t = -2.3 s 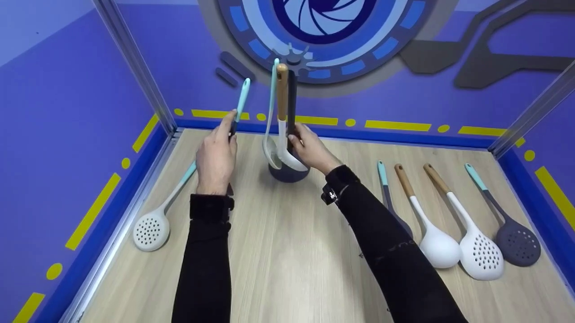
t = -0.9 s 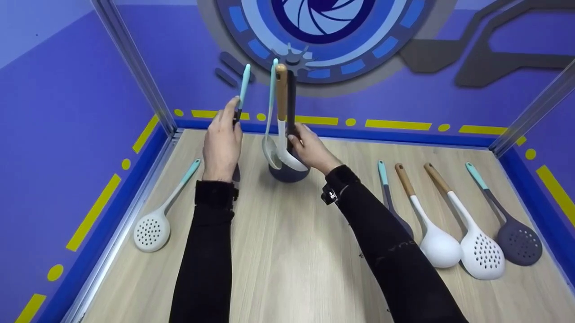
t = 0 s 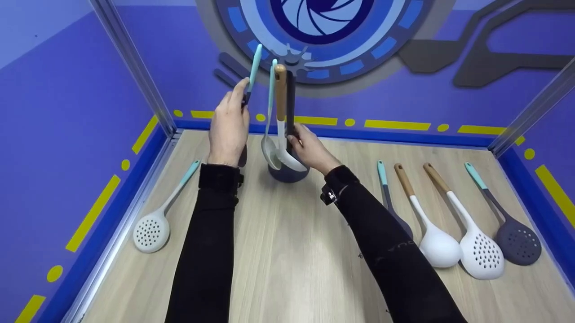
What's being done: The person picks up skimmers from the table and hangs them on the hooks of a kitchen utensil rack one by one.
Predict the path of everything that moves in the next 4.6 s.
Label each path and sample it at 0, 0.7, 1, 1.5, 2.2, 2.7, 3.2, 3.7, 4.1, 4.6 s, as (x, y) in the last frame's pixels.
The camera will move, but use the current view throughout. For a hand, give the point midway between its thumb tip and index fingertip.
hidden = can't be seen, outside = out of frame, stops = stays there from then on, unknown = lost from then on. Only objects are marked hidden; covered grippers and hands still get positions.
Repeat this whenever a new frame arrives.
dark gray skimmer with teal handle: (246, 100) (251, 95) (252, 96) (255, 100) (258, 103) (262, 104) (265, 106) (267, 107) stops
left hand: (252, 97) (258, 91) (258, 92) (261, 95) (263, 99) (267, 100) (269, 101) (270, 101) (269, 104) (268, 113)

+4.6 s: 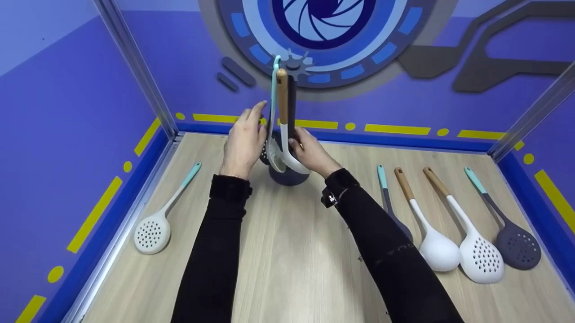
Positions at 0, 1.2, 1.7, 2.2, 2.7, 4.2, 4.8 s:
left hand: (269, 116) (259, 143) (250, 152) (240, 159) (226, 167) (199, 186) (192, 191)
right hand: (291, 140) (292, 139) (293, 135) (294, 136) (296, 138) (304, 146) (307, 148)

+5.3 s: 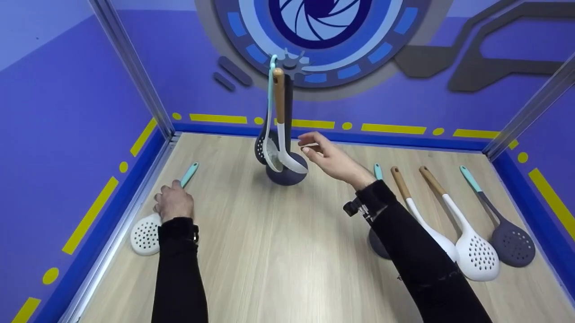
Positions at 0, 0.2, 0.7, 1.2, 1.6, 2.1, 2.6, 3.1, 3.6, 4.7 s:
off-white skimmer with teal handle: (168, 202) (168, 202) (172, 194) (175, 185) (181, 179) (188, 170) (199, 161) (207, 155) (214, 151) (229, 151)
left hand: (187, 193) (186, 193) (188, 186) (191, 178) (193, 172) (197, 163) (203, 155) (210, 151) (216, 149) (233, 149)
right hand: (304, 149) (304, 149) (305, 149) (305, 147) (306, 145) (310, 144) (309, 147) (306, 151) (303, 154) (292, 160)

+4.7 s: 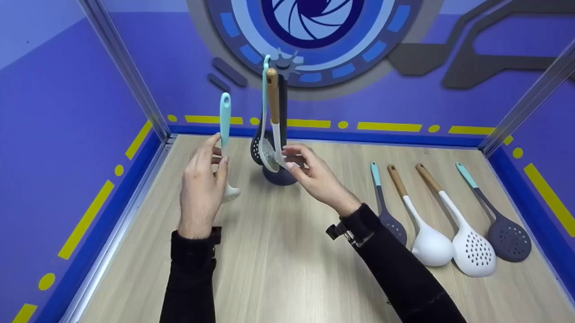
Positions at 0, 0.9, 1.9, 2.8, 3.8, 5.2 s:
off-white skimmer with teal handle: (224, 153) (249, 156) (265, 162) (271, 156) (287, 140) (291, 136)
left hand: (228, 150) (250, 154) (266, 156) (269, 155) (266, 159) (265, 167)
right hand: (288, 160) (280, 167) (272, 182) (277, 183) (293, 169) (298, 163)

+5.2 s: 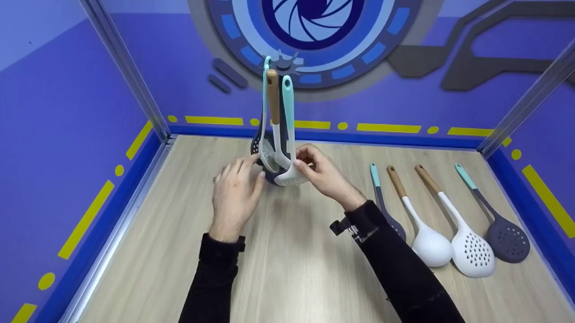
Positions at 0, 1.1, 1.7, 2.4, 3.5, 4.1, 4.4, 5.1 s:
dark gray skimmer with teal handle: (381, 204) (381, 204) (381, 204) (381, 204) (382, 202) (382, 203) (382, 196) (378, 179)
left hand: (265, 167) (268, 170) (274, 172) (284, 180) (297, 193) stops
right hand: (298, 163) (304, 161) (326, 160) (356, 173) (377, 198) (383, 207) (384, 203) (380, 186)

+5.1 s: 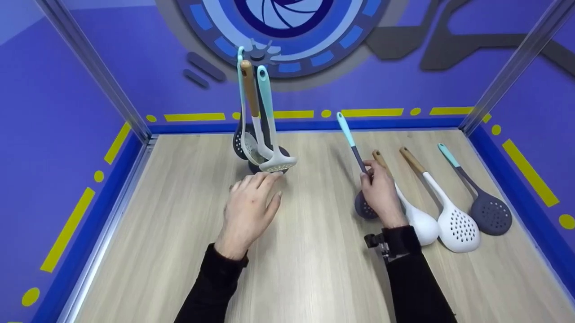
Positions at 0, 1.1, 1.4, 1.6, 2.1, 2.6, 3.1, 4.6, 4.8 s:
dark gray skimmer with teal handle: (362, 165) (350, 149) (345, 142) (342, 138) (333, 131) (327, 126) (319, 117) (295, 91) (294, 90)
left hand: (284, 186) (277, 178) (274, 175) (273, 174) (270, 169) (267, 165) (260, 162) (254, 157) (254, 157)
right hand: (366, 171) (356, 154) (351, 146) (347, 143) (339, 136) (333, 130) (327, 123) (307, 101) (306, 100)

